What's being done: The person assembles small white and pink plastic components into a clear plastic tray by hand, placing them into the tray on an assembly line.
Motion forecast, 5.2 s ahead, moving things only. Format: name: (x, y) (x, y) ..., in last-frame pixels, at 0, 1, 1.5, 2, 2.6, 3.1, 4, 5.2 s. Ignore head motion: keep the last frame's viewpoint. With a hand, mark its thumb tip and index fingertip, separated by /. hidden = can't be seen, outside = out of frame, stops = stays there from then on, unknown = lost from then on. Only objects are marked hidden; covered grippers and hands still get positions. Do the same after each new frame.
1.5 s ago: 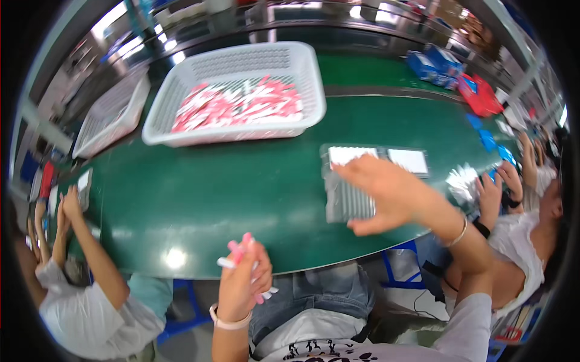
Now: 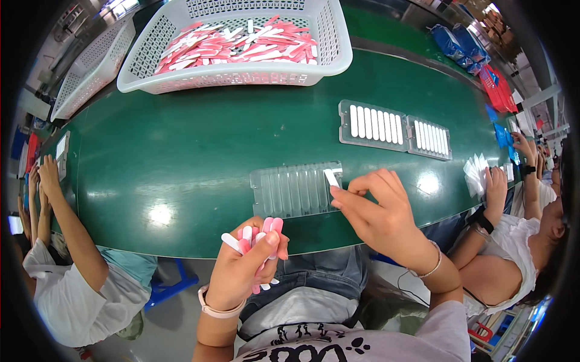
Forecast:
clear plastic slotted tray: (297, 191) (297, 191) (297, 190) (292, 190) (307, 188) (333, 202) stops
bunch of pink and white sticks: (258, 244) (233, 242) (212, 196) (207, 192) (223, 203) (242, 213) (243, 252) (327, 235)
pink and white plastic stick: (333, 180) (366, 203) stops
pink and white plastic stick: hidden hidden hidden hidden (340, 208) (365, 236) (353, 200) (361, 198)
left hand: (271, 232)/(278, 238) (254, 251)/(255, 237) (222, 200)/(230, 200) (217, 195)/(223, 179) (241, 192)/(241, 190) (260, 200)/(258, 205) (258, 235)/(264, 235) (351, 228)/(350, 231)
right hand: (343, 203)/(339, 195) (282, 252)/(270, 242) (323, 193)/(327, 187) (327, 198)/(328, 199) (360, 202)/(357, 194) (370, 249)/(370, 262) (361, 199)/(366, 176) (370, 192)/(370, 196)

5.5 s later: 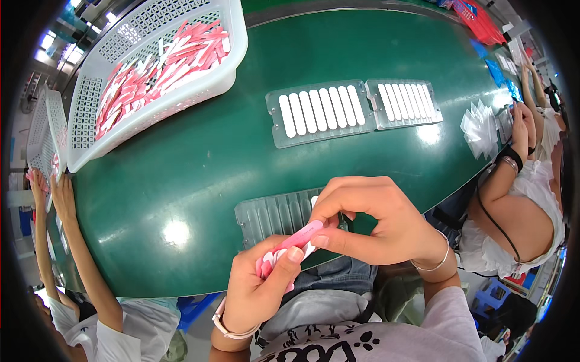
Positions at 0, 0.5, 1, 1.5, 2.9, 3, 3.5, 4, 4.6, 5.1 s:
bunch of pink and white sticks: (279, 260) (248, 262) (247, 262) (229, 245) (265, 317) (269, 324) (281, 318) (241, 286) (232, 296) (275, 292)
pink and white plastic stick: hidden (294, 219) (306, 226) (359, 188) stops
pink and white plastic stick: hidden hidden hidden hidden (304, 218) (303, 217) (350, 192) stops
pink and white plastic stick: hidden hidden hidden hidden (305, 303) (309, 316) (321, 314) (309, 264) (292, 220) (342, 195)
left hand: (300, 250)/(308, 247) (257, 250)/(272, 240) (260, 249)/(273, 239) (244, 239)/(254, 224) (263, 298)/(276, 293) (271, 304)/(288, 309) (278, 304)/(298, 307) (253, 273)/(273, 261) (232, 253)/(233, 276) (278, 254)/(285, 273)
right hand: (323, 231)/(322, 230) (328, 240)/(320, 226) (330, 250)/(334, 250) (298, 257)/(275, 229) (308, 211)/(304, 180) (307, 216)/(296, 182) (352, 282)/(345, 278) (314, 291)/(327, 291) (316, 255)/(307, 242) (370, 220)/(356, 175)

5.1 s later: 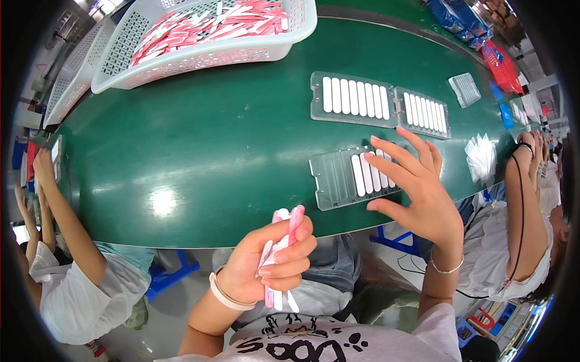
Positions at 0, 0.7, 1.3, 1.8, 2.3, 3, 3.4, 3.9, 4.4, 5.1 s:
bunch of pink and white sticks: (279, 253) (288, 253) (292, 261) (302, 263) (306, 254) (306, 261) (300, 258) (300, 259) (294, 258) (260, 262)
pink and white plastic stick: hidden hidden hidden (329, 238) (349, 228) (338, 170) (338, 170) (339, 169) (341, 168) hidden
pink and white plastic stick: hidden hidden hidden hidden hidden hidden (389, 195) (333, 184) (332, 175) (325, 180)
left hand: (289, 216)/(295, 234) (282, 199)/(292, 251) (280, 208)/(308, 257) (320, 228)/(335, 259) (330, 234)/(344, 249) (275, 192)/(341, 252) (306, 218)/(316, 257) (307, 222)/(316, 258) (297, 226)/(306, 258) (246, 227)/(269, 254)
right hand: (376, 205)/(373, 160) (352, 217)/(359, 198) (355, 218)/(358, 198) (348, 230)/(349, 223) (360, 227)/(362, 221) (322, 242)/(325, 235) (412, 183)/(418, 190) (333, 174)/(332, 161) (346, 197)/(349, 172) (335, 225)/(337, 187)

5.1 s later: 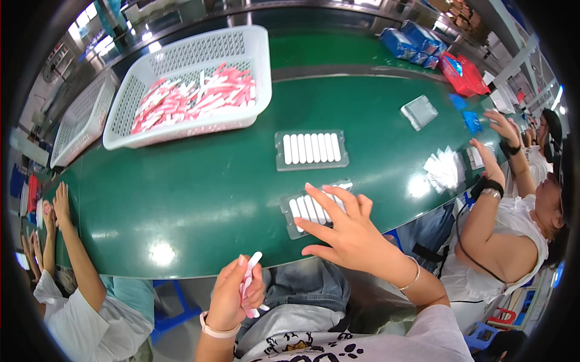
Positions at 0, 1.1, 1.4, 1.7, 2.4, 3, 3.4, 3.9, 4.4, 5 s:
clear plastic slotted tray: (319, 209) (373, 141) (368, 144) (381, 139) stops
clear plastic slotted tray: (419, 112) (419, 112) (419, 112) (419, 112) (422, 117) (334, 206) (309, 224) stops
bunch of pink and white sticks: (250, 282) (230, 265) (225, 191) (232, 173) (217, 190) (228, 166) (224, 175) (237, 220) (284, 240) (268, 237)
pink and white plastic stick: (296, 215) (356, 127) (348, 143) (355, 142) (370, 141) stops
pink and white plastic stick: hidden hidden hidden hidden hidden hidden hidden (304, 234) (330, 232) (339, 219)
left hand: (237, 255)/(257, 276) (217, 233)/(239, 252) (218, 153)/(232, 175) (230, 136)/(237, 160) (206, 143)/(216, 169) (255, 165)/(238, 171) (224, 141)/(227, 163) (232, 185)/(240, 211) (312, 235)/(310, 244) (281, 228)/(286, 237)
right hand: (310, 251)/(306, 219) (358, 162)/(361, 115) (353, 167)/(340, 129) (326, 181)/(321, 146) (431, 132)/(414, 105) (349, 223)/(334, 179) (304, 240)/(304, 196) (315, 232)/(311, 217) (342, 240)/(341, 213) (341, 250)/(343, 236)

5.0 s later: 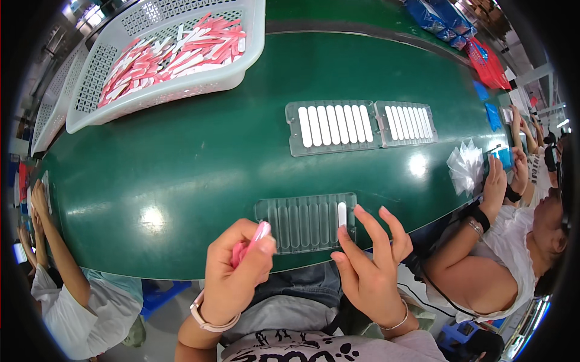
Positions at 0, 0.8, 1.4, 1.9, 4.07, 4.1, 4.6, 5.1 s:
bunch of pink and white sticks: (249, 248) (289, 285) (268, 271) (275, 274) (251, 262) (252, 261) (255, 252) (260, 244)
pink and white plastic stick: hidden (311, 275) (334, 215) (330, 219) stops
pink and white plastic stick: hidden hidden hidden hidden (292, 297) (294, 296) (355, 243) (338, 213)
left hand: (266, 238)/(273, 248) (326, 280)/(321, 274) (271, 247)/(291, 250) (279, 254)/(291, 248) (255, 246)/(263, 240) (258, 245)/(265, 240) (262, 242)/(268, 236) (268, 239)/(270, 233)
right hand: (340, 256)/(344, 240) (324, 276)/(325, 264) (334, 257)/(344, 239) (329, 259)/(344, 239) (299, 300)/(281, 280) (301, 299)/(282, 276) (363, 229)/(365, 212) (349, 202)/(344, 195)

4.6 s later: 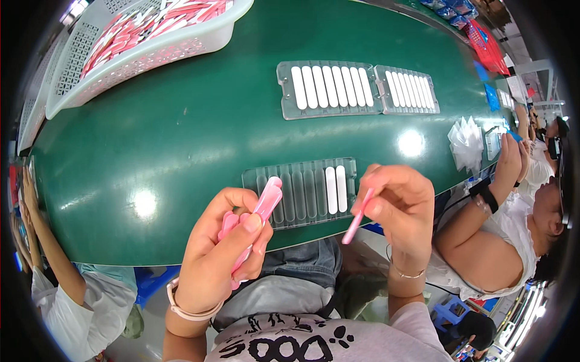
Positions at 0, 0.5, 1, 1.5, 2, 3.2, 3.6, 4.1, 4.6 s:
bunch of pink and white sticks: (245, 228) (249, 220) (260, 233) (251, 240) (253, 237) (229, 234) (244, 230) (247, 225) (245, 231)
pink and white plastic stick: (358, 216) (337, 182) (320, 200) (322, 196) (324, 191) stops
pink and white plastic stick: hidden hidden hidden (292, 232) (316, 240) (313, 199) (316, 190) stops
pink and white plastic stick: hidden hidden hidden hidden hidden (253, 217) (273, 213) (278, 210) (306, 224)
left hand: (252, 217)/(258, 210) (258, 213)/(261, 205) (276, 230)/(281, 215) (278, 232)/(274, 229) (280, 234)/(270, 234) (236, 221)/(230, 221) (256, 218)/(246, 222) (259, 214)/(251, 219) (266, 220)/(262, 228)
right hand: (367, 200)/(369, 180) (349, 171)/(344, 162) (335, 184)/(327, 152) (323, 225)/(306, 198) (335, 250)/(338, 238) (311, 194)/(320, 169) (319, 203)/(320, 166) (326, 203)/(321, 173) (335, 218)/(339, 207)

